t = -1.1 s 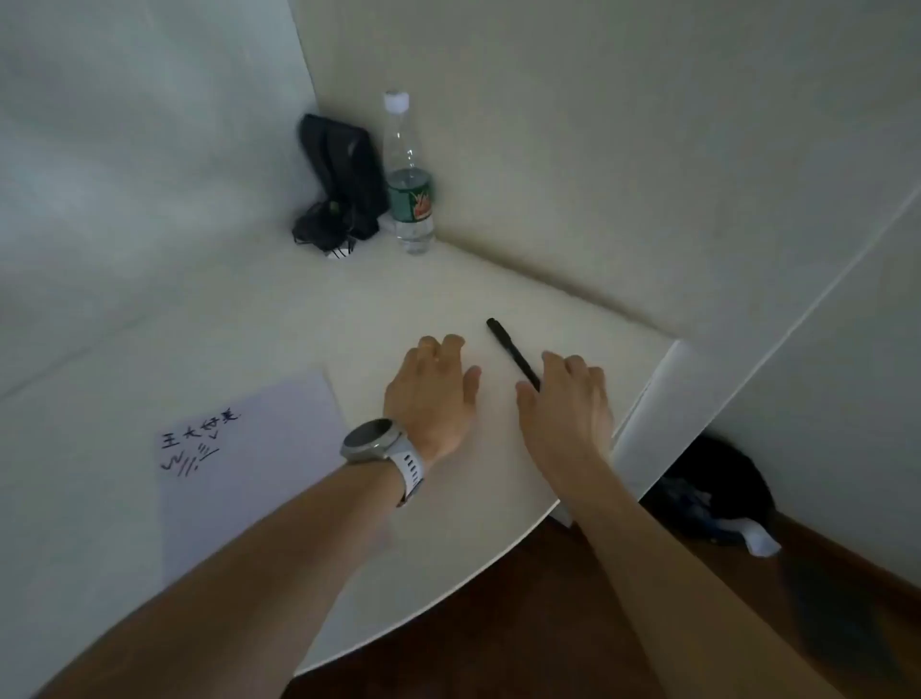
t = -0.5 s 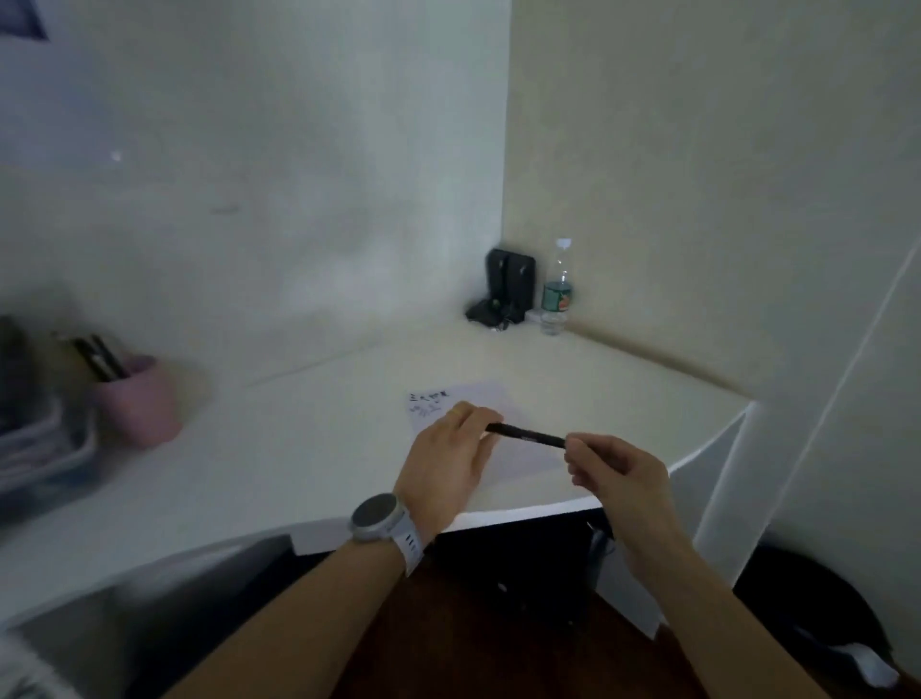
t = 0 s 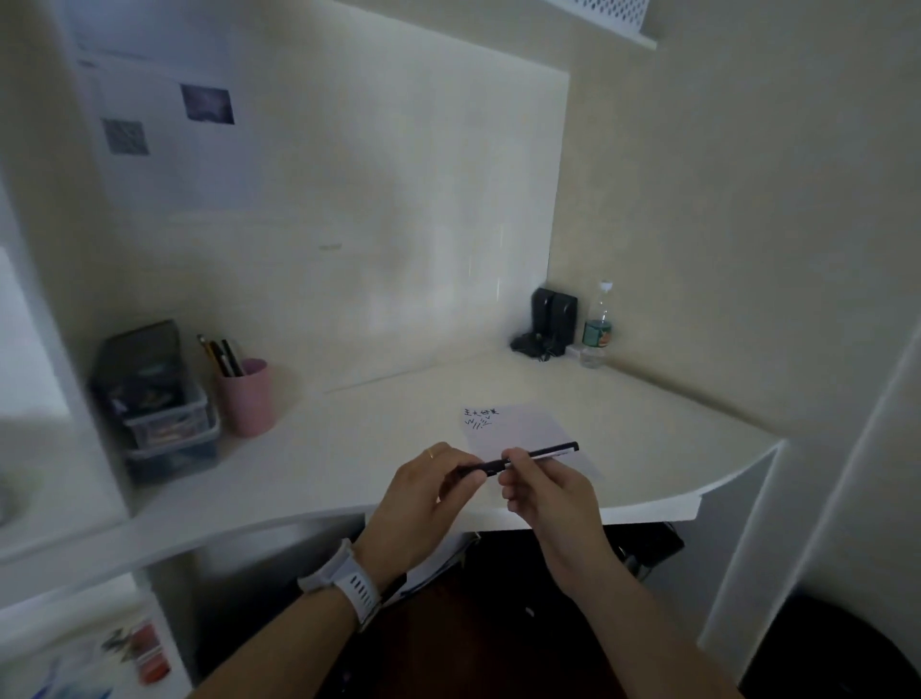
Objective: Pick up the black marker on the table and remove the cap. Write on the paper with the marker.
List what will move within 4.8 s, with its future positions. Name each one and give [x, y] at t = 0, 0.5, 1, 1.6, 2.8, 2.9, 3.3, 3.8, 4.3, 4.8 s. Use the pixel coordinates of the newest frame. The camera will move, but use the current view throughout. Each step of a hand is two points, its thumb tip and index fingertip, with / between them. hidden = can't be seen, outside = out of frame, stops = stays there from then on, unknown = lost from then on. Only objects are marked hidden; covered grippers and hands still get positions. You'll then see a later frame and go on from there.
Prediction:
black marker: [530, 457] [582, 397] [519, 383] [504, 412] [513, 409] stops
black marker cap: [479, 468] [448, 428] [443, 389] [456, 394] stops
left hand: [482, 472]/[485, 470] [445, 426]/[434, 450] [457, 395]/[444, 403] [466, 415]/[452, 407] stops
right hand: [511, 451]/[498, 465] [566, 391]/[554, 400] [503, 388]/[499, 388] [488, 421]/[485, 419] [494, 419]/[493, 418] stops

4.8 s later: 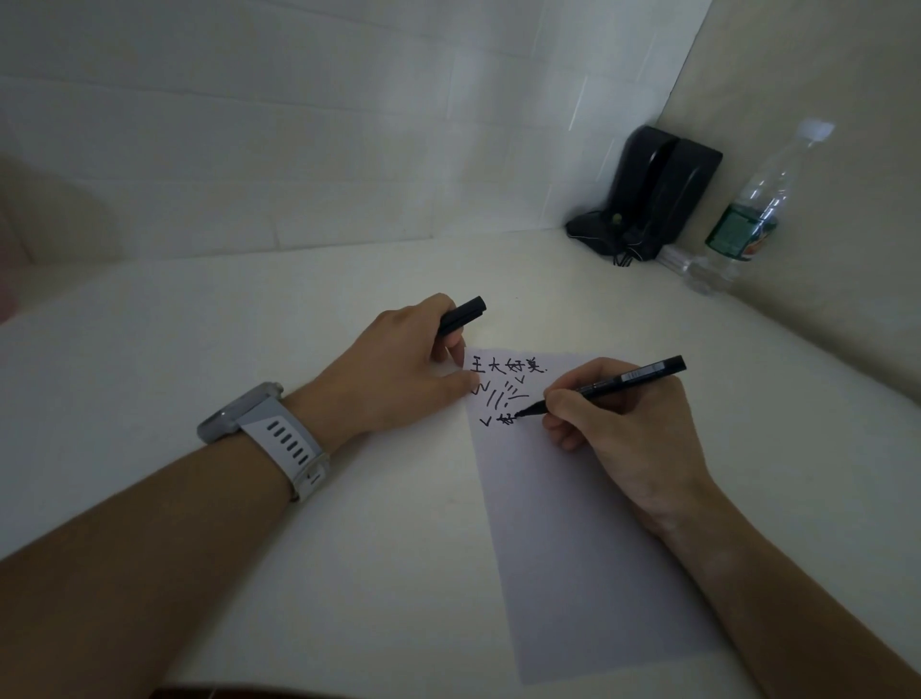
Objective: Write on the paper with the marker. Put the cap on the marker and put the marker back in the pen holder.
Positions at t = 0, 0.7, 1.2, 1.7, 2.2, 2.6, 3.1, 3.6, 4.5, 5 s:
black marker: [603, 388] [608, 387] [610, 386] [618, 387] [621, 386] [623, 384] [642, 334] [648, 341] [608, 348] [588, 352]
black marker cap: [460, 314] [462, 315] [461, 315] [461, 315] [461, 315] [461, 315] [463, 316] [466, 315] [518, 344] [518, 368]
left hand: [476, 374]/[447, 348] [477, 373]/[449, 349] [477, 373]/[448, 349] [476, 373]/[448, 347] [477, 373]/[448, 349] [477, 373]/[448, 350] [474, 370]/[449, 349] [478, 342]/[464, 351] [521, 344]/[525, 344] [529, 370]/[510, 378]
right hand: [553, 398]/[548, 401] [557, 401]/[553, 404] [560, 393]/[555, 396] [562, 395]/[559, 403] [565, 393]/[564, 404] [570, 391]/[566, 400] [618, 328]/[611, 325] [608, 341]/[603, 322] [579, 347]/[568, 335] [560, 346]/[538, 359]

